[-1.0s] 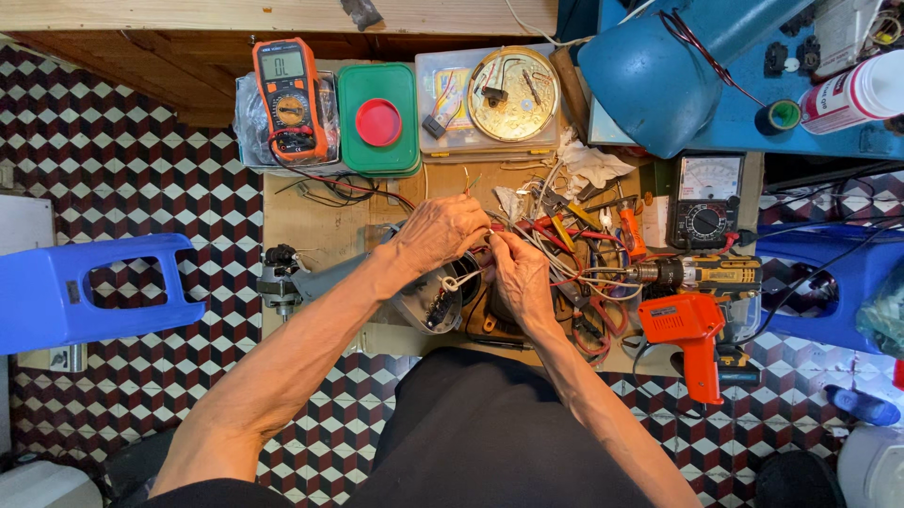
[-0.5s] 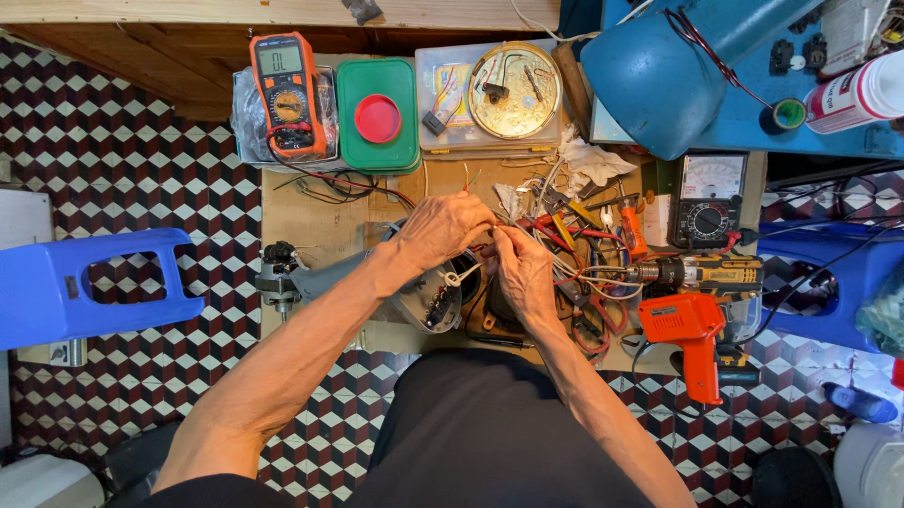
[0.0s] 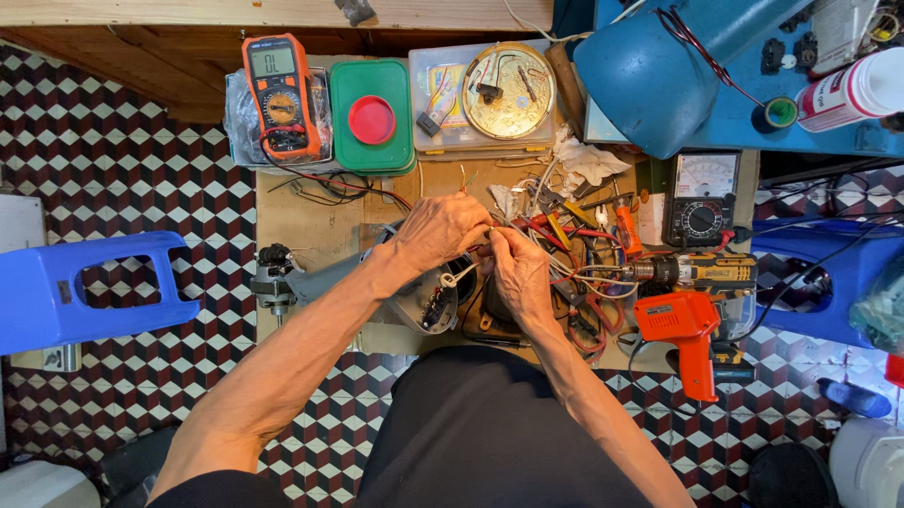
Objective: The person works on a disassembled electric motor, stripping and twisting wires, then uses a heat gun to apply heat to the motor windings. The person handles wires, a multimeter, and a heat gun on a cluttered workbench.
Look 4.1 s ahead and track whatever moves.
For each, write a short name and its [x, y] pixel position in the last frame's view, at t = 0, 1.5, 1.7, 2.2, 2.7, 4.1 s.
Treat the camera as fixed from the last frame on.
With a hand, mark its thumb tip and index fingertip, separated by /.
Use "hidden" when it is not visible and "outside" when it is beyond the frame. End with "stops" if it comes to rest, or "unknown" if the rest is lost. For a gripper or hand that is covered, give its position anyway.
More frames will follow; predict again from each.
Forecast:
left hand: [485, 229]/[483, 223] [487, 233]/[494, 225] [485, 237]/[494, 227] [444, 238]/[462, 207] [498, 255]/[489, 238] [471, 187]/[461, 163]
right hand: [494, 232]/[482, 233] [496, 238]/[490, 230] [492, 241]/[486, 232] [590, 272]/[589, 248] [561, 303]/[555, 289] [537, 208]/[524, 207]

